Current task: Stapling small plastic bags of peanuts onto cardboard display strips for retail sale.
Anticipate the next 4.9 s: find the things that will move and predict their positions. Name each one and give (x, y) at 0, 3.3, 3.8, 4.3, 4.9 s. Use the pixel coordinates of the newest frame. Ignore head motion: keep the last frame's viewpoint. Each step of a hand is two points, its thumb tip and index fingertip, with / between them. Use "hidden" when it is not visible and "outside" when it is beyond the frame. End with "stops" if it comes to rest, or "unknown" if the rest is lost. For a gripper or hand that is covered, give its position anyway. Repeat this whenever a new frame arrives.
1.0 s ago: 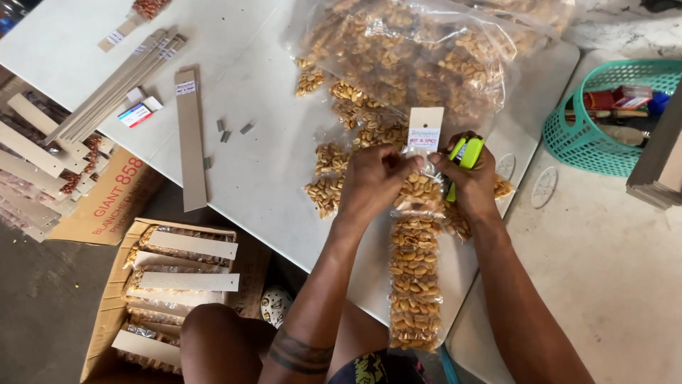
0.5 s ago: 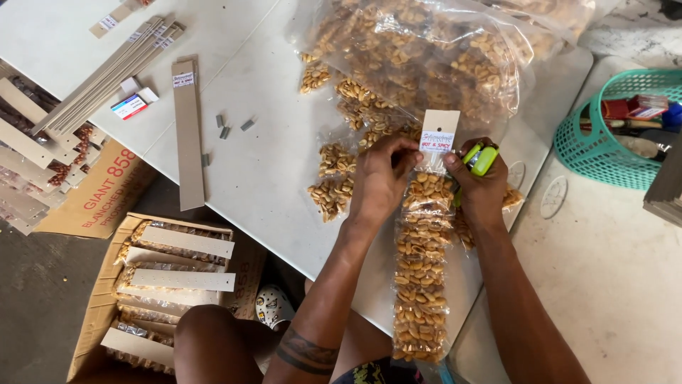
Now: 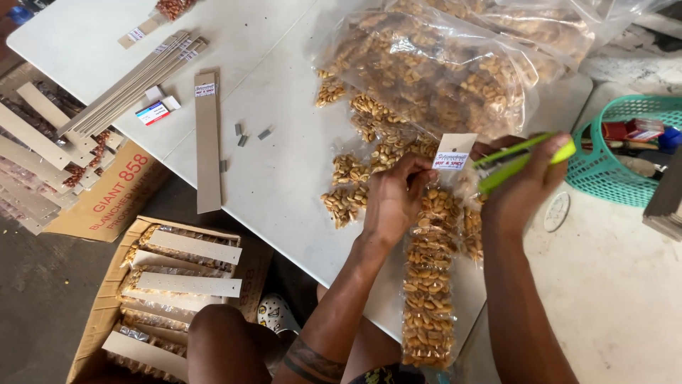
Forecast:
lime green stapler: (522, 160) hidden hidden (482, 282) (578, 258)
cardboard strip filled with peanut packets: (433, 251) (172, 334) (169, 336) (148, 340) (148, 340)
left hand: (427, 175)/(432, 166) (177, 314)/(137, 305) (190, 308)/(173, 302) (247, 268)/(254, 261) (436, 167)/(425, 123)

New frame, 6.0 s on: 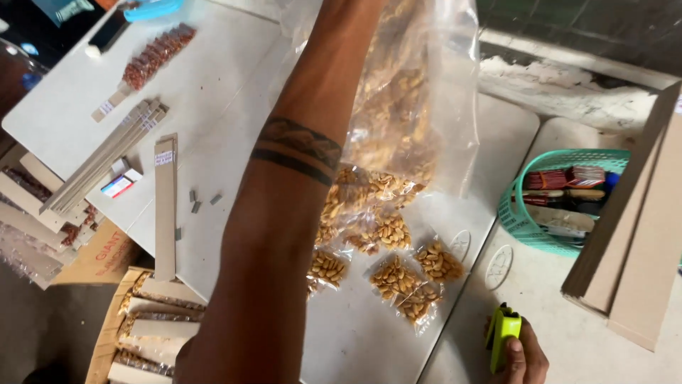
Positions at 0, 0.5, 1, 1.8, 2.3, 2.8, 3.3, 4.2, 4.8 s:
lime green stapler: (503, 335) (506, 338) (534, 379) outside (499, 378) (513, 374) outside (375, 338) (384, 345)
large clear bag of peanut packets: (400, 96) (380, 96) (358, 97) stops
labelled cardboard display strip: (165, 209) (165, 209) (165, 209) (165, 209) (165, 209) (165, 209) (164, 211) (404, 212) (400, 228)
labelled cardboard display strip: hidden hidden hidden hidden hidden hidden (171, 209) (190, 213) (190, 213)
small peanut packet: hidden hidden hidden hidden hidden hidden hidden (318, 274) (364, 349)
right hand: (517, 338)/(497, 318) (518, 344)/(529, 322) (495, 321)/(500, 316) (512, 331)/(496, 315) (515, 319)/(503, 310) (563, 326)/(545, 309) (549, 347)/(535, 329) (380, 288)/(404, 271) (378, 296)/(397, 308)

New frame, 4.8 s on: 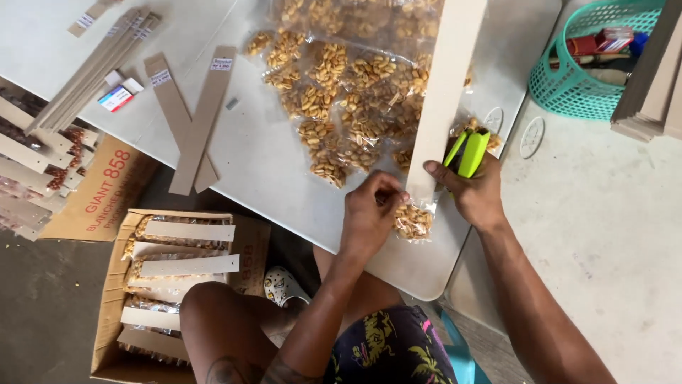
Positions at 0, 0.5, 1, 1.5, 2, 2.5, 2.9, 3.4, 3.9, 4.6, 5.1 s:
lime green stapler: (469, 151) (443, 163) (475, 160) (438, 157) (419, 157) (421, 150) (425, 156) (425, 150) (419, 132) (422, 133) (425, 133)
labelled cardboard display strip: (445, 85) (388, 94) (404, 94) (429, 80) (378, 81) (376, 82) (373, 89) (369, 96) (396, 73) (381, 64) (385, 76)
small peanut packet: (412, 219) (410, 218) (408, 212) (405, 218) (392, 213) (391, 206) hidden hidden hidden hidden hidden
small peanut packet: hidden hidden hidden hidden hidden (285, 122) (389, 195) (389, 195) (396, 197) (383, 188) hidden
small peanut packet: hidden hidden hidden hidden hidden hidden hidden hidden hidden (309, 104) (381, 172)
left hand: (408, 194)/(404, 188) (397, 195)/(395, 192) (399, 192)/(395, 191) (396, 201)/(397, 200) (320, 129)/(299, 133) (282, 127)/(274, 120) (378, 170)/(372, 162) (378, 172)/(371, 168) (390, 182)/(383, 178) (297, 112)/(302, 108) (379, 147)/(366, 134)
right hand: (424, 163)/(445, 171) (407, 187)/(415, 174) (484, 136)/(461, 147) (436, 131)/(444, 141) (387, 166)/(402, 170) (389, 164)/(401, 166) (399, 159)/(404, 162) (402, 153)/(405, 149) (414, 98)/(421, 122) (387, 150)/(398, 137) (386, 142)/(397, 136)

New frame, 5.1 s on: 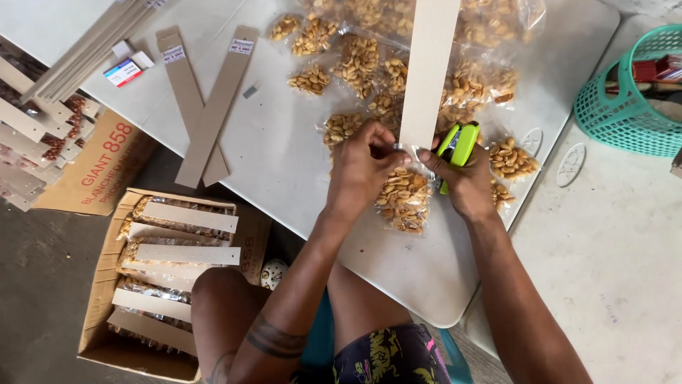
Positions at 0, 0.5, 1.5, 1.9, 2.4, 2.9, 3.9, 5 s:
labelled cardboard display strip: (426, 83) (425, 87) (430, 79) (412, 90) (417, 82) (422, 79) (416, 93) (428, 98)
small peanut packet: (405, 183) (412, 186) (417, 212) (403, 200) (405, 194) (406, 193) hidden hidden
small peanut packet: (309, 80) (309, 80) (309, 80) (309, 80) (315, 79) (350, 144) (411, 182) (427, 196)
left hand: (406, 156)/(395, 142) (408, 159)/(404, 149) (415, 181)/(409, 174) (320, 89)/(312, 59) (332, 114)/(324, 74) (329, 122)/(336, 122) (398, 157)/(395, 149) (353, 161)/(347, 139)
right hand: (416, 153)/(427, 148) (428, 147)/(434, 143) (452, 108)/(461, 125) (402, 159)/(417, 156) (413, 156)/(424, 145) (417, 150)/(426, 144) (415, 151)/(427, 141) (421, 156)/(429, 144)

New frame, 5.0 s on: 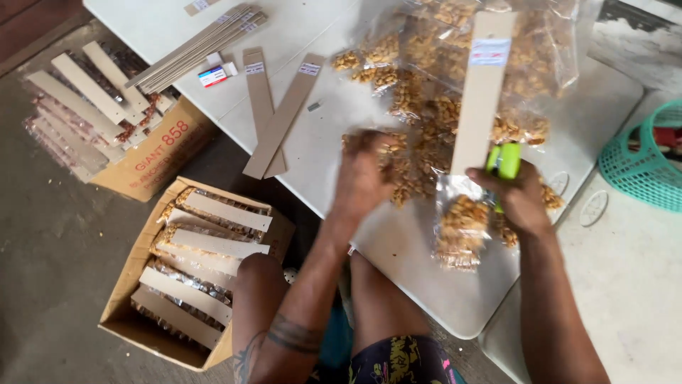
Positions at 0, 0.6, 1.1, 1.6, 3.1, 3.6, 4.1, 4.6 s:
lime green stapler: (503, 166) (510, 173) (509, 171) (524, 147) (512, 178) (506, 172) (511, 174) (517, 176)
labelled cardboard display strip: (476, 130) (474, 137) (474, 137) (486, 135) (474, 175) (473, 169) (478, 169) (483, 166)
small peanut packet: (390, 149) (460, 193) (462, 197) (465, 201) (474, 218) hidden hidden hidden
small peanut packet: hidden hidden hidden hidden (397, 197) (396, 212) (387, 220) (484, 203)
left hand: (402, 174)/(400, 154) (440, 175)/(443, 170) (459, 174)/(451, 165) (464, 176)/(458, 170) (408, 216)/(407, 180) (393, 197)/(380, 179) (386, 202)/(389, 197) (470, 180)/(471, 175)
right hand: (464, 178)/(472, 169) (486, 157)/(486, 157) (474, 166)/(484, 161) (569, 110)/(532, 127) (468, 183)/(482, 168) (468, 180)/(480, 168) (473, 182)/(485, 168) (512, 173)/(510, 170)

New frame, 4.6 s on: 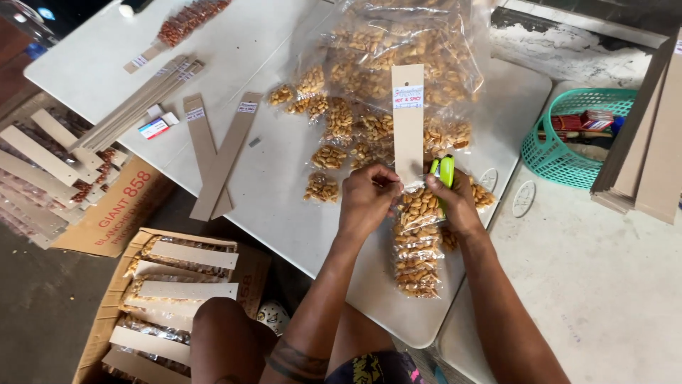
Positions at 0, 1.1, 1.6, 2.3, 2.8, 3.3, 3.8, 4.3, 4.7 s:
lime green stapler: (442, 177) (468, 162) (455, 169) (441, 166) (445, 166) (451, 166) (450, 164) (450, 163) (465, 145)
labelled cardboard display strip: (410, 173) (425, 175) (426, 172) (413, 177) (416, 178) (421, 172) (418, 174) (416, 174) (423, 173)
small peanut packet: hidden hidden hidden (333, 152) (321, 159) (419, 188) (419, 191) (419, 196) (420, 198)
left hand: (400, 187)/(400, 182) (409, 187)/(408, 179) (407, 186)/(405, 175) (346, 144)/(342, 136) (323, 145)/(312, 138) (401, 193)/(400, 188) (404, 168)/(402, 163) (406, 175)/(404, 169) (411, 176)/(411, 171)
right hand: (435, 175)/(438, 172) (487, 132)/(467, 145) (426, 154)/(435, 157) (407, 172)/(420, 165) (410, 173)/(422, 161) (418, 160)/(427, 160) (418, 163)/(428, 156) (422, 163)/(428, 158) (477, 105)/(475, 129)

